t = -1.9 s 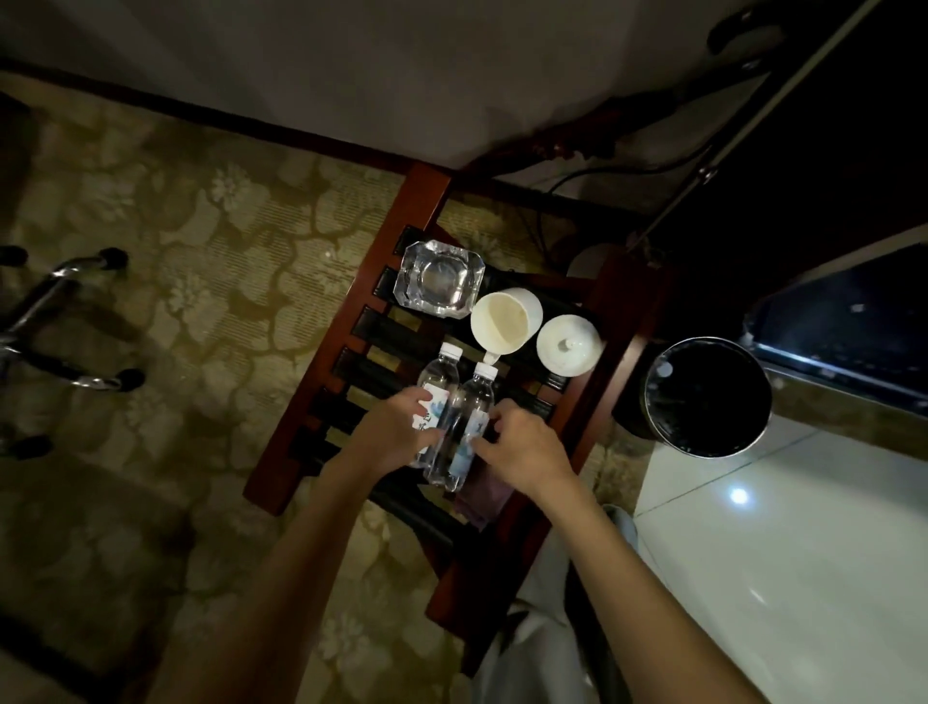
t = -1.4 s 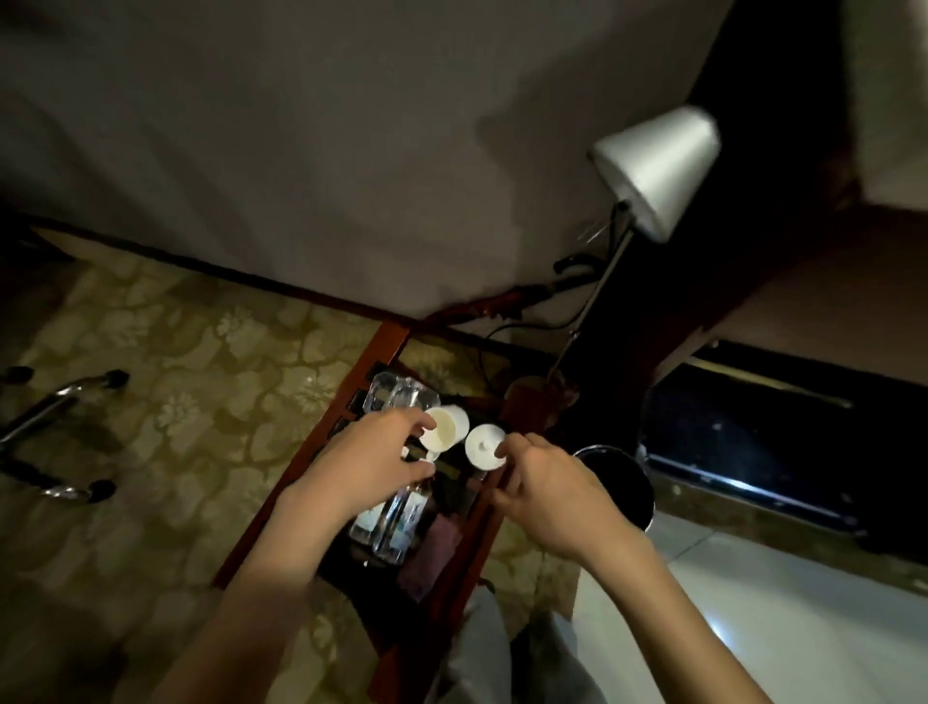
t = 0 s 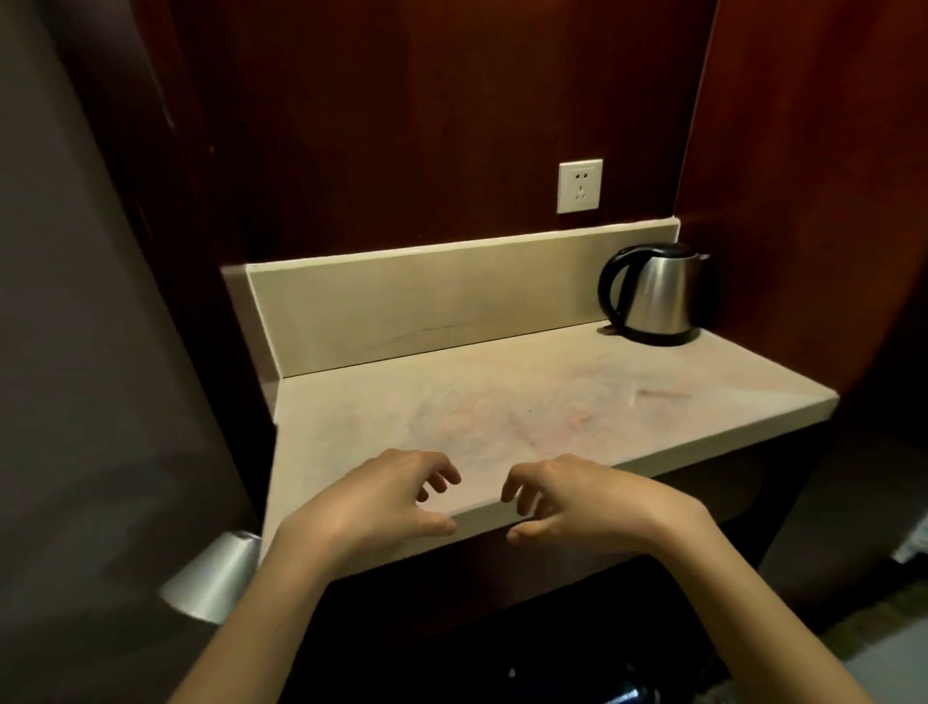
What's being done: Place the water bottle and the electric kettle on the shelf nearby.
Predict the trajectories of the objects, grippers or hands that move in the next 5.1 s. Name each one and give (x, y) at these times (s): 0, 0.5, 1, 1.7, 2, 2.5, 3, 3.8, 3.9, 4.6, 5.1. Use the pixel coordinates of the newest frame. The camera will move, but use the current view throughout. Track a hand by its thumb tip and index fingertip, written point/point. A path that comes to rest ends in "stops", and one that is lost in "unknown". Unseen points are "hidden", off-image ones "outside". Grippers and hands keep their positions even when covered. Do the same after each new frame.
stainless steel electric kettle: (657, 293) (657, 293) (657, 293) (657, 294) (657, 295) (633, 283) (573, 358) (146, 615) (55, 670) outside outside
left hand: (461, 523)/(464, 479) (624, 417)/(613, 392) (639, 326)/(632, 314) (628, 265)/(623, 265) (625, 264)/(623, 266) (602, 250)/(593, 253) (538, 326)/(517, 327) outside outside outside outside
right hand: (502, 532)/(497, 497) (662, 419)/(646, 400) (676, 340)/(673, 333) (665, 278)/(687, 274) (667, 278)/(685, 269) (652, 266)/(665, 246) (611, 339)/(586, 302) (137, 660)/(205, 506) outside/(141, 532) outside outside

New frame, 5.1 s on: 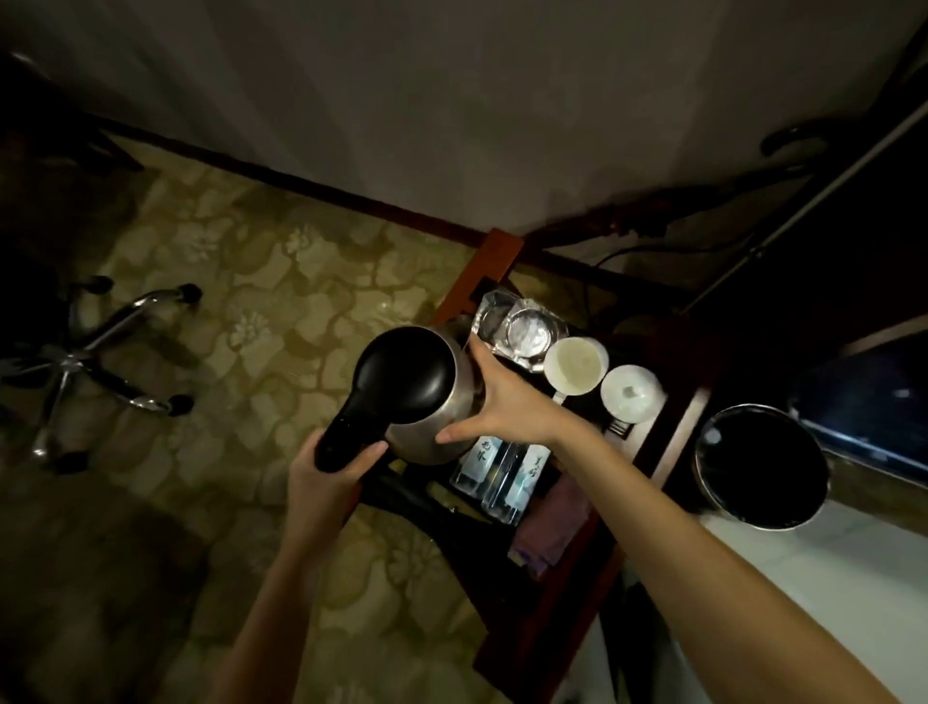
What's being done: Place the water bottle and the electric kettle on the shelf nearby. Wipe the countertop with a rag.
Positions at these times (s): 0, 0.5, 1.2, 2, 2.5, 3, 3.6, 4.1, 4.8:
stainless steel electric kettle: (410, 393) (419, 419) (417, 418) (417, 418) (417, 418) hidden hidden hidden hidden
purple rag: (551, 525) (551, 525) (551, 525) (563, 510) (855, 331) hidden hidden hidden hidden
left hand: (385, 446)/(365, 437) (417, 478)/(393, 468) (520, 551)/(492, 537) (548, 529)/(547, 524) (726, 331)/(728, 301) unknown
right hand: (443, 433)/(472, 331) (443, 461)/(461, 363) (569, 494)/(564, 449) (574, 499)/(582, 489) (911, 324)/(897, 301) unknown

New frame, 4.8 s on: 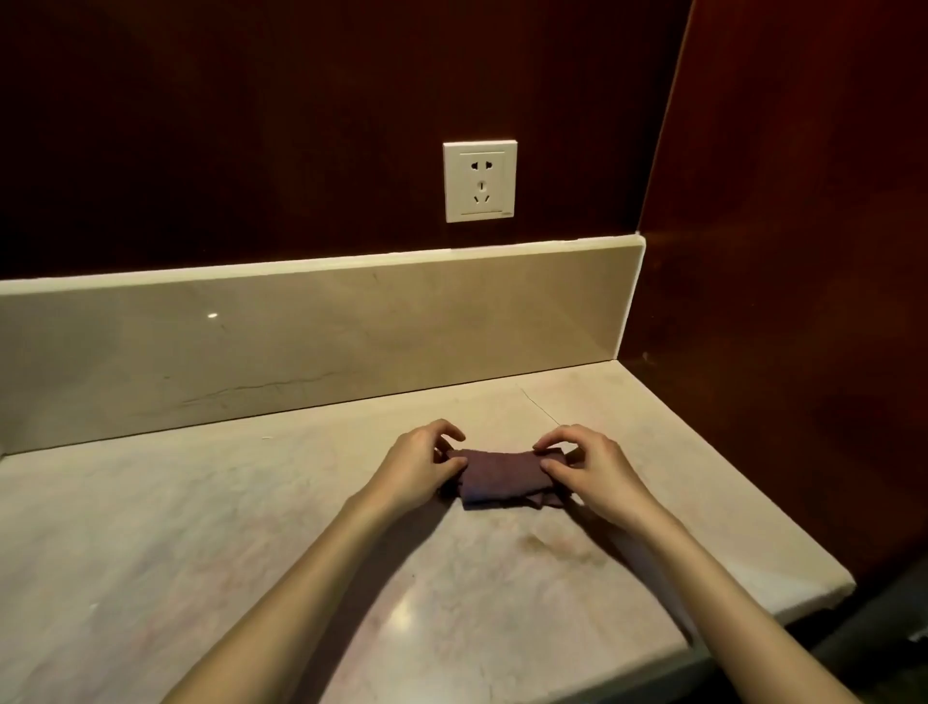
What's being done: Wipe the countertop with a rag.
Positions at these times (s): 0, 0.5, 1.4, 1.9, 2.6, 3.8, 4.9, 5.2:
purple rag: (505, 478) (508, 475) (490, 452) (486, 463) (640, 558) (637, 446) (596, 391) (596, 392)
left hand: (461, 458)/(462, 440) (474, 454)/(474, 460) (462, 461)/(464, 453) (474, 450)/(471, 414) (630, 542)/(604, 488) (630, 432)/(609, 402) (595, 387)/(585, 364) (594, 390)/(585, 367)
right hand: (543, 463)/(533, 453) (543, 448)/(534, 452) (521, 447)/(508, 437) (480, 448)/(480, 412) (632, 540)/(606, 486) (640, 434)/(635, 401) (600, 385)/(593, 361) (597, 387)/(592, 364)

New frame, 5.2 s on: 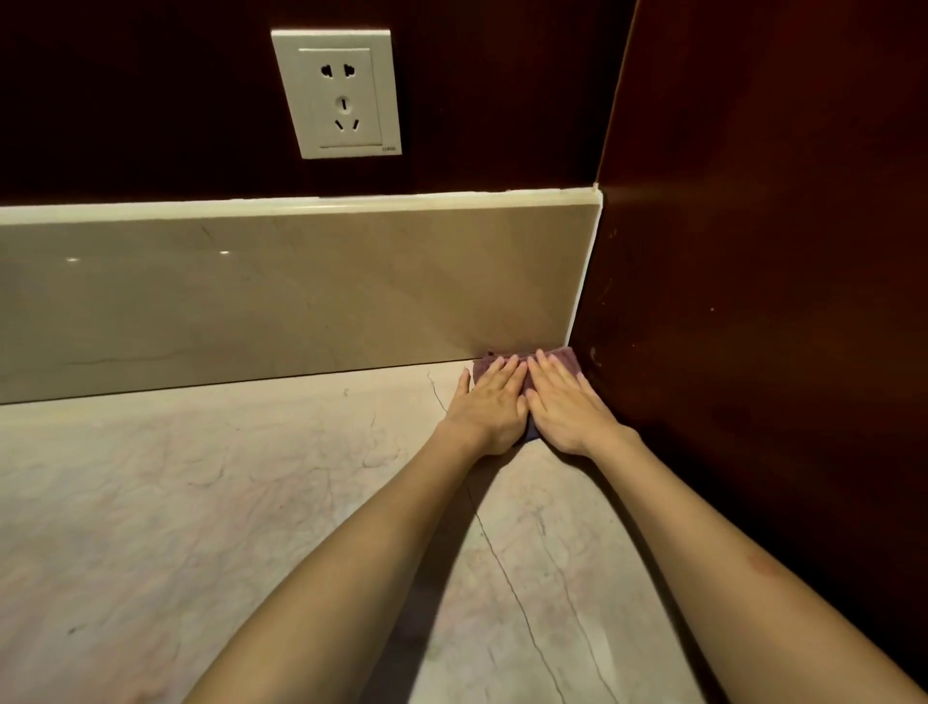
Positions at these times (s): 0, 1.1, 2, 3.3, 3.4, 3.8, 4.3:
purple rag: (528, 392) outside (458, 453) (430, 494) (427, 534) outside outside
left hand: (522, 391)/(521, 359) outside/(540, 638) (447, 451)/(453, 405) (420, 498)/(427, 444) (417, 540)/(424, 477) outside/(408, 654) outside/(399, 667)
right hand: (529, 387)/(533, 354) outside/(550, 642) (455, 451)/(464, 406) (427, 495)/(439, 441) (425, 536)/(435, 472) outside/(420, 647) outside/(405, 661)

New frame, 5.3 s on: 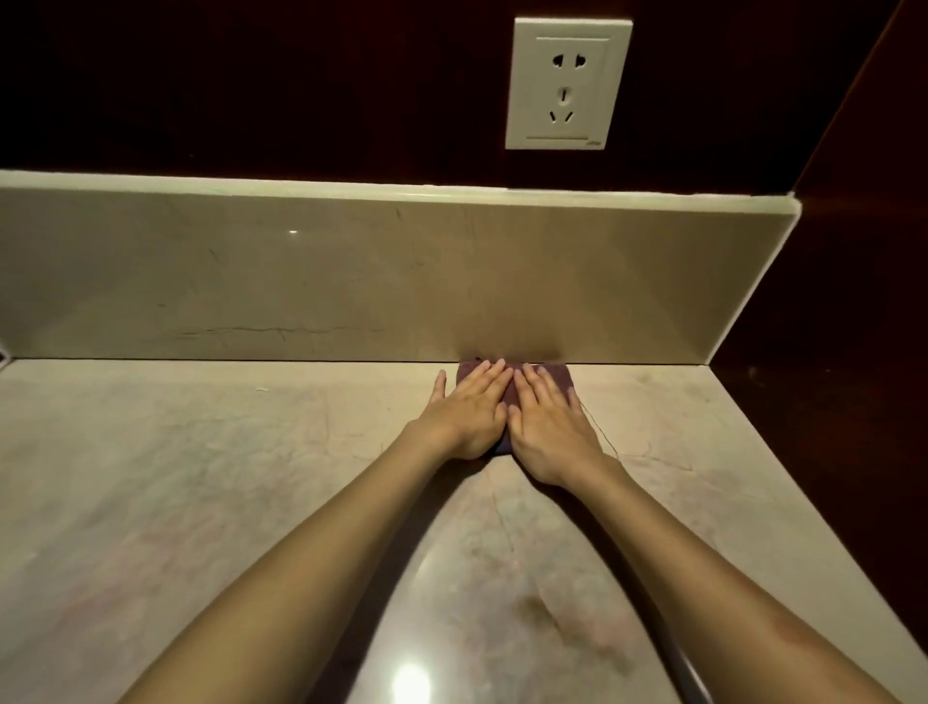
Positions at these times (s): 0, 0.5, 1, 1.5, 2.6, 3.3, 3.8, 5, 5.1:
purple rag: (512, 404) (512, 408) (510, 524) outside (422, 442) (416, 406) (377, 508) outside (323, 678)
left hand: (502, 399)/(507, 364) (505, 405)/(508, 371) (501, 524)/(506, 465) outside/(492, 677) (412, 436)/(422, 396) (405, 403)/(417, 368) (363, 510)/(379, 452) outside/(333, 629) (308, 665)/(335, 572)
right hand: (511, 402)/(519, 364) (512, 407)/(520, 370) (509, 531)/(519, 466) outside/(509, 680) (419, 440)/(432, 395) (413, 404)/(427, 366) (370, 514)/(390, 453) outside/(338, 628) outside/(344, 572)

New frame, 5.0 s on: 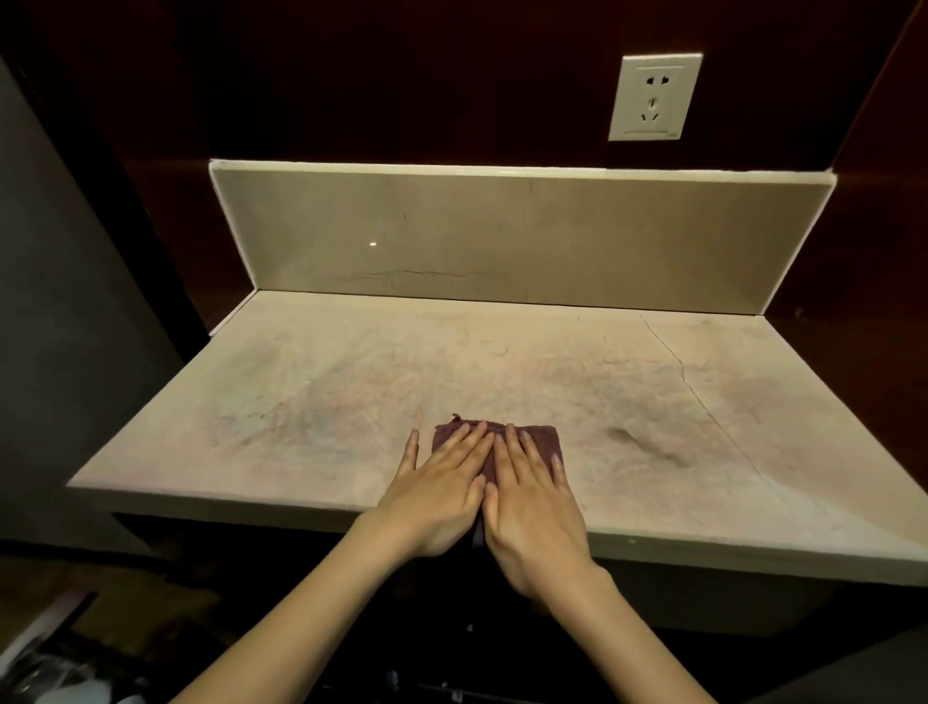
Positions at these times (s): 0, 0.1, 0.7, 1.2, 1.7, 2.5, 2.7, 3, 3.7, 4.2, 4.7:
purple rag: (493, 469) (489, 447) (465, 332) (461, 326) (435, 377) (381, 509) (391, 482) (400, 424) (419, 324) (412, 329) (347, 416)
left hand: (483, 468)/(493, 424) (480, 440)/(489, 401) (458, 323)/(466, 305) (454, 319)/(463, 301) (426, 372)/(437, 343) (367, 529)/(384, 468) (375, 489)/(393, 441) (393, 411)/(406, 376) (412, 312)/(422, 292) (406, 319)/(416, 299) (339, 402)/(357, 368)
right hand: (498, 482)/(500, 418) (490, 443)/(497, 398) (462, 327)/(472, 305) (459, 320)/(469, 300) (431, 374)/(444, 344) (368, 534)/(395, 473) (381, 495)/(405, 442) (398, 413)/(415, 375) (417, 313)/(429, 294) (411, 322)/(423, 300) (341, 404)/(365, 370)

